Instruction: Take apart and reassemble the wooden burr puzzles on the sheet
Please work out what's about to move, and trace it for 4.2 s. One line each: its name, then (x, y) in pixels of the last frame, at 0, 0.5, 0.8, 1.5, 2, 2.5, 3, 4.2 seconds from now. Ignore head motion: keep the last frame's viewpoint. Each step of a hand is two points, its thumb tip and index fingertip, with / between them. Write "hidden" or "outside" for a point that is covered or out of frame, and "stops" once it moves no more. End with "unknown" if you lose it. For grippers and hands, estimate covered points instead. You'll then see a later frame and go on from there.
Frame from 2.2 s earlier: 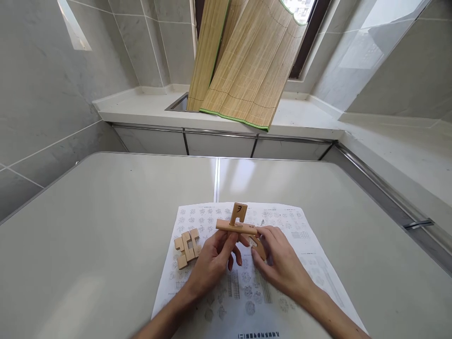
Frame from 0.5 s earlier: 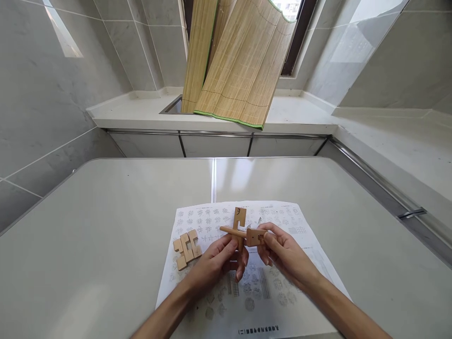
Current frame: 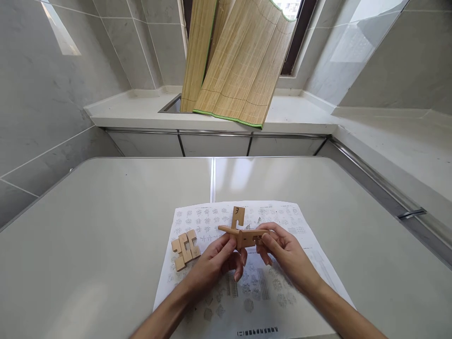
flat notched wooden slat marked 3: (237, 220) (244, 232) (246, 241) (285, 203) (289, 203) stops
flat wooden slat with closed slot: (230, 231) (251, 247) (254, 249) (283, 203) (288, 203) (297, 204) stops
flat notched wooden slat: (252, 239) (240, 247) (238, 250) (280, 202) (284, 201) stops
thick notched wooden bar: (177, 255) (177, 255) (177, 255) (177, 255) (177, 255) (177, 257) (198, 249) (222, 242)
thick notched wooden bar: (185, 248) (185, 248) (185, 248) (185, 248) (185, 248) (184, 250) (206, 246) (244, 237)
thick wooden key bar with narrow neck: (194, 244) (194, 244) (194, 244) (194, 244) (194, 244) (192, 246) (214, 243) (240, 251)
left hand: (239, 238)/(249, 250) (245, 254)/(249, 272) (253, 268)/(262, 285) (262, 274)/(263, 280) (266, 292)/(263, 292) (196, 261)/(185, 230) (217, 258)/(212, 227) (234, 254)/(230, 223)
right hand: (260, 232)/(254, 234) (255, 238)/(251, 244) (253, 240)/(249, 245) (297, 203)/(295, 205) (302, 203)/(303, 203) (265, 243)/(259, 243) (257, 245)/(250, 249) (257, 240)/(247, 234)

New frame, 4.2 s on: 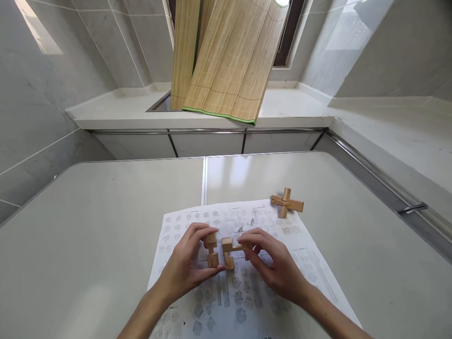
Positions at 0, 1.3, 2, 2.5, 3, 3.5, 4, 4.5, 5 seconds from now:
thick notched wooden bar: (212, 250) (229, 267) (215, 244) (216, 250) (215, 249) (227, 266) (230, 273) (233, 270) (236, 276)
thick notched wooden bar: (234, 246) (229, 254) (210, 235) (214, 239) (212, 238) (222, 254) (224, 262) (226, 253) (230, 261)
thick wooden key bar with narrow neck: (230, 261) hidden (232, 246) (253, 245) (244, 238) (237, 258) (238, 265) (238, 261) (240, 260)
left hand: (224, 264)/(219, 231) (239, 288)/(229, 247) (223, 253)/(210, 227) (227, 260)/(213, 231) (224, 257)/(211, 230) (228, 270)/(224, 245) (230, 273)/(227, 255) (224, 262)/(231, 244) (242, 290)/(239, 247)
right hand: (248, 250)/(237, 243) (239, 257)/(238, 245) (234, 260)/(233, 254) (263, 235)/(245, 237) (247, 242)/(236, 233) (237, 258)/(249, 273) (236, 263)/(251, 278) (238, 255)/(252, 275) (238, 253)/(252, 274)

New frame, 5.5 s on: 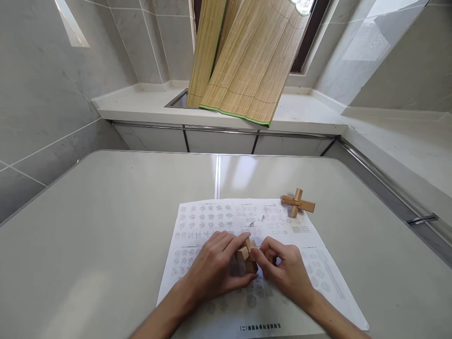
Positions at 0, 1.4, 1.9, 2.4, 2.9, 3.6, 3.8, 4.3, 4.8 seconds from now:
thick notched wooden bar: (251, 264) (272, 210) (277, 205) stops
thick notched wooden bar: (245, 250) (276, 210) (282, 207) stops
thick wooden key bar with narrow neck: (254, 252) (276, 218) (281, 211) stops
left hand: (251, 271)/(254, 237) (240, 242)/(239, 223) (242, 241)/(243, 231) (237, 235)/(240, 240) (185, 194)/(186, 198) stops
right hand: (252, 249)/(264, 267) (277, 214)/(281, 228) (280, 213)/(280, 218) (266, 225)/(273, 236) (266, 224)/(270, 233) (265, 224)/(271, 235) (264, 225)/(270, 234) (284, 215)/(287, 232) (308, 200)/(315, 204)

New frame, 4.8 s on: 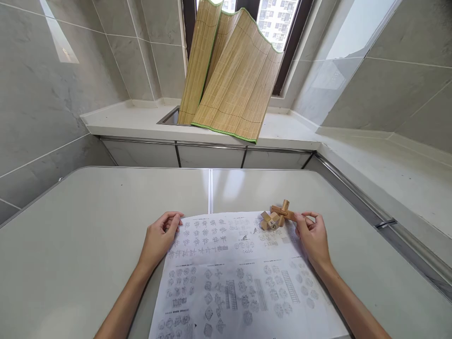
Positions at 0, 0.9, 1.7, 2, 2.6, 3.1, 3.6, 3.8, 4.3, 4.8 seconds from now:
flat notched wooden slat marked 3: (284, 212) (252, 253) (243, 264) (243, 263) (241, 265) (249, 259) (246, 246) (255, 235) (252, 239) (247, 249)
flat wooden slat with closed slot: (288, 215) (249, 248) (238, 269) (236, 267) (237, 273) (239, 257) (243, 240) (253, 233) (248, 237) (243, 250)
flat notched wooden slat: (279, 210) (253, 244) (232, 270) (231, 270) (236, 268) (239, 254) (244, 260) (244, 269) (195, 227) (191, 229)
left hand: (181, 215)/(184, 219) (244, 283)/(231, 231) (245, 297)/(239, 246) (240, 288)/(238, 246) (249, 298)/(240, 246) (252, 291)/(249, 253) (239, 268)/(246, 257) (238, 265)/(245, 261) (191, 226)/(195, 226) (200, 231)/(201, 220)
right hand: (296, 213)/(303, 217) (266, 250)/(257, 251) (252, 257)/(242, 262) (256, 260)/(255, 269) (251, 258)/(258, 278) (255, 251)/(260, 270) (256, 248)/(262, 270) (264, 239)/(271, 259) (262, 240)/(267, 260) (258, 251)/(265, 269)

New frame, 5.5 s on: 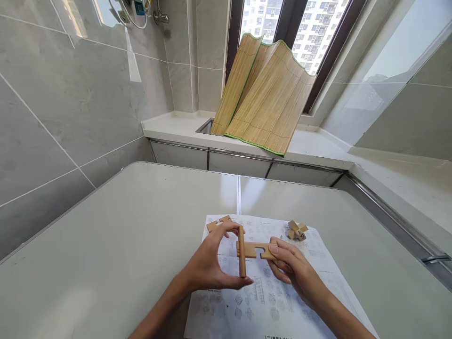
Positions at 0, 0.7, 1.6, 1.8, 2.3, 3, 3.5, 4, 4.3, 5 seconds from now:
flat notched wooden slat marked 3: (256, 250) (258, 232) (243, 241) (242, 238) (226, 243) (223, 236) (227, 230) (223, 230) stops
flat wooden slat with closed slot: (242, 251) (243, 223) (216, 228) (209, 218) (217, 210) (218, 217) (225, 214) (220, 212) stops
flat notched wooden slat: (218, 223) (218, 223) (218, 223) (218, 223) (218, 223) (223, 224) (227, 221) (223, 219) stops
thick notched wooden bar: (295, 229) (295, 229) (295, 229) (295, 229) (295, 229) (295, 229) (295, 229) (294, 227) (273, 243) (267, 261)
thick notched wooden bar: (301, 230) (301, 230) (301, 230) (301, 230) (301, 230) (301, 230) (301, 230) (299, 225) (272, 239) (259, 250)
thick wooden key bar with narrow neck: (299, 235) (299, 235) (299, 235) (299, 235) (299, 235) (299, 235) (299, 235) (300, 232) (282, 243) (271, 245)
left hand: (252, 288)/(245, 232) (232, 245)/(225, 208) (217, 219)/(228, 222) (211, 211)/(218, 214) (216, 207)/(217, 212) (222, 223)/(220, 212) (230, 233)/(229, 214) (267, 257)/(275, 254) (275, 259)/(267, 237) (279, 262)/(271, 237)
right hand: (268, 244)/(280, 264) (267, 232)/(279, 254) (253, 237)/(264, 256) (252, 238)/(262, 255) (230, 241)/(243, 256) (239, 225)/(242, 234) (317, 223)/(315, 232) (298, 229)/(303, 232) (286, 243)/(288, 248) (272, 255)/(266, 253)

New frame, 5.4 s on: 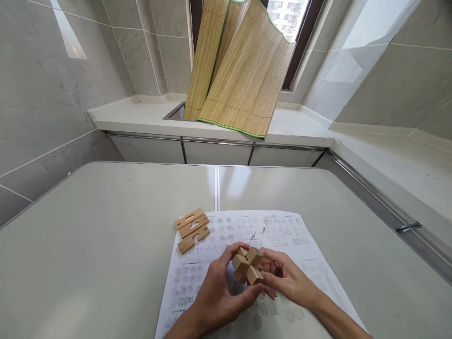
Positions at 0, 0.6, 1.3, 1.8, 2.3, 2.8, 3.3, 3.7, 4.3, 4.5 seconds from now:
thick notched wooden bar: (251, 272) (255, 274) (246, 266) (237, 251) (247, 268) (248, 265) (231, 263) (235, 266) (232, 268) (216, 272)
thick notched wooden bar: (241, 262) (241, 265) (237, 252) (230, 243) (241, 254) (259, 258) (254, 270) (255, 266) (246, 263) (230, 265)
thick wooden key bar with narrow neck: (253, 257) (254, 259) (254, 253) (255, 258) (239, 275) (239, 275) (239, 275) (239, 275) (235, 284) (223, 293)
left hand: (260, 286)/(253, 250) (263, 288)/(252, 252) (257, 274)/(248, 245) (246, 257)/(239, 235) (257, 285)/(250, 240) (251, 289)/(252, 243) (228, 284)/(240, 242) (233, 288)/(249, 244) (246, 284)/(251, 246) (232, 285)/(232, 246)
right hand: (255, 272)/(252, 276) (258, 267)/(256, 272) (252, 266)/(246, 244) (249, 271)/(247, 241) (254, 266)/(247, 247) (267, 252)/(259, 257) (257, 251)/(251, 259) (254, 249)/(247, 250) (253, 252)/(248, 245) (253, 253)/(248, 248)

